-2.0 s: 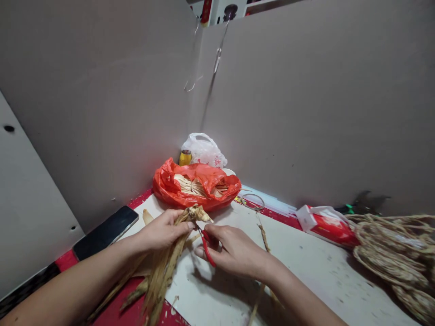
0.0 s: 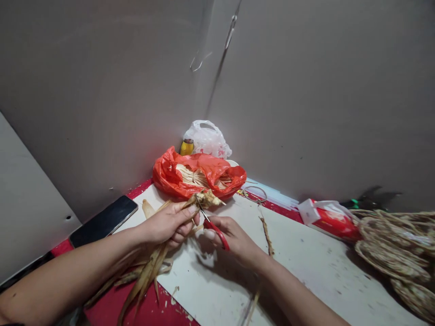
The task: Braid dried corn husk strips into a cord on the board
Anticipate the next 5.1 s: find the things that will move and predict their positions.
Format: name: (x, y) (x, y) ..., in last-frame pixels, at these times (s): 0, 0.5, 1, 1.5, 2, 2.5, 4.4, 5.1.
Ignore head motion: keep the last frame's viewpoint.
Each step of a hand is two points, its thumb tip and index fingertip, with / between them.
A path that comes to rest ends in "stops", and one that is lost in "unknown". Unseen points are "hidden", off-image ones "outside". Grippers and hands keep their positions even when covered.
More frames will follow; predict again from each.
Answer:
red-handled scissors: (214, 229) (218, 228) (219, 225) (217, 225) (216, 227) (218, 228) (237, 208) (245, 207)
large bundle of dried corn husks: (158, 254) (157, 242) (162, 248) (161, 249) (155, 250) (150, 252) (156, 251) (156, 251)
corn husk stem stub: (210, 199) (210, 196) (207, 201) (207, 202) (202, 200) (198, 203) hidden (196, 196)
left hand: (199, 208)/(195, 222) (188, 196)/(189, 212) (193, 201)/(186, 216) (193, 203)/(187, 220) (194, 203)/(186, 222) (197, 210)/(184, 223) unknown
right hand: (203, 233)/(212, 240) (212, 237)/(217, 246) (210, 231)/(227, 238) (207, 230)/(227, 239) (204, 235)/(229, 240) (208, 234)/(227, 242) (224, 208)/(240, 225) (229, 201)/(245, 217)

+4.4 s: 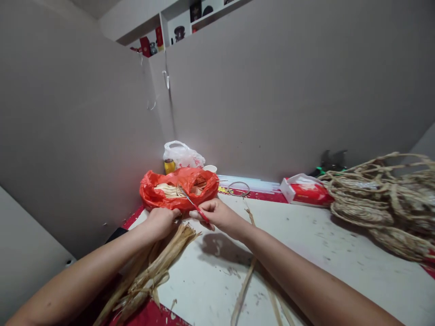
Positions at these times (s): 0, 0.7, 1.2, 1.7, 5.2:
red-handled scissors: (200, 211) (203, 208) (198, 273) (215, 300) (386, 292)
large bundle of dried corn husks: (155, 269) (155, 269) (155, 269) (155, 269) (158, 257)
right hand: (187, 215)/(208, 225) (189, 207)/(206, 217) (200, 295)/(210, 306) outside outside

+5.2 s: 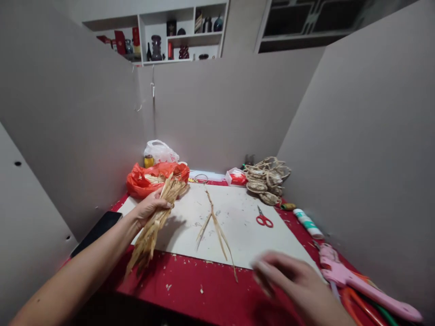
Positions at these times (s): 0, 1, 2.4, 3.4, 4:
large bundle of dried corn husks: (156, 217) (174, 204) (177, 198) (175, 200) (162, 207)
small bunch of corn husk strips: hidden hidden hidden (193, 189) (200, 182)
left hand: (171, 208)/(176, 192) (184, 187)/(184, 181) (182, 183)/(181, 179) (178, 181)/(175, 181) (187, 198)/(184, 197)
right hand: (242, 250)/(243, 263) (188, 185)/(191, 187) (181, 184)/(178, 186) (192, 177)/(193, 178) (194, 166)/(197, 169)

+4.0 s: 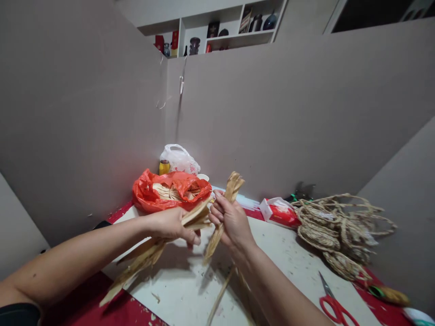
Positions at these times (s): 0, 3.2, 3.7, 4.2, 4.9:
small bunch of corn husk strips: (223, 216) (233, 197) (234, 195) (177, 223) (172, 271)
red plastic bag of husks: (171, 191) (176, 190) (173, 196) (160, 199) (166, 195)
right hand: (217, 190)/(222, 193) (216, 186)/(226, 196) (215, 181)/(225, 190) (170, 216)/(164, 216) (189, 296)/(178, 291)

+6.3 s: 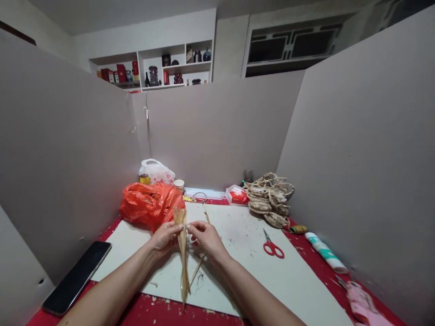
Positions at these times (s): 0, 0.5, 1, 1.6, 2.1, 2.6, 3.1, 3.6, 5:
small bunch of corn husk strips: (182, 246) (188, 250) (187, 250) (180, 249) (180, 246) (182, 248) (184, 249) (181, 249) (179, 256)
right hand: (185, 225)/(188, 229) (188, 229)/(192, 233) (191, 230)/(195, 234) (191, 234)/(195, 235) (194, 230)/(198, 233) (190, 233)/(197, 236) (191, 233)/(195, 234) (190, 233)/(192, 232) (190, 234)/(194, 239)

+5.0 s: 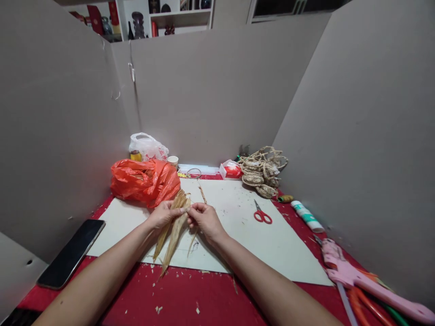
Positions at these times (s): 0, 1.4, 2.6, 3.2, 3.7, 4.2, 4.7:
small bunch of corn husk strips: (173, 228) (156, 213) stops
left hand: (187, 210)/(187, 212) (200, 207)/(198, 210) (208, 203)/(207, 206) (207, 204)/(208, 205) (208, 202)/(211, 205) (208, 204)/(209, 206) (206, 200)/(210, 202)
right hand: (185, 208)/(189, 213) (212, 206)/(218, 209) (206, 210)/(212, 213) (211, 204)/(222, 209) (210, 203)/(215, 209) (207, 204)/(212, 211) (207, 214)/(207, 214)

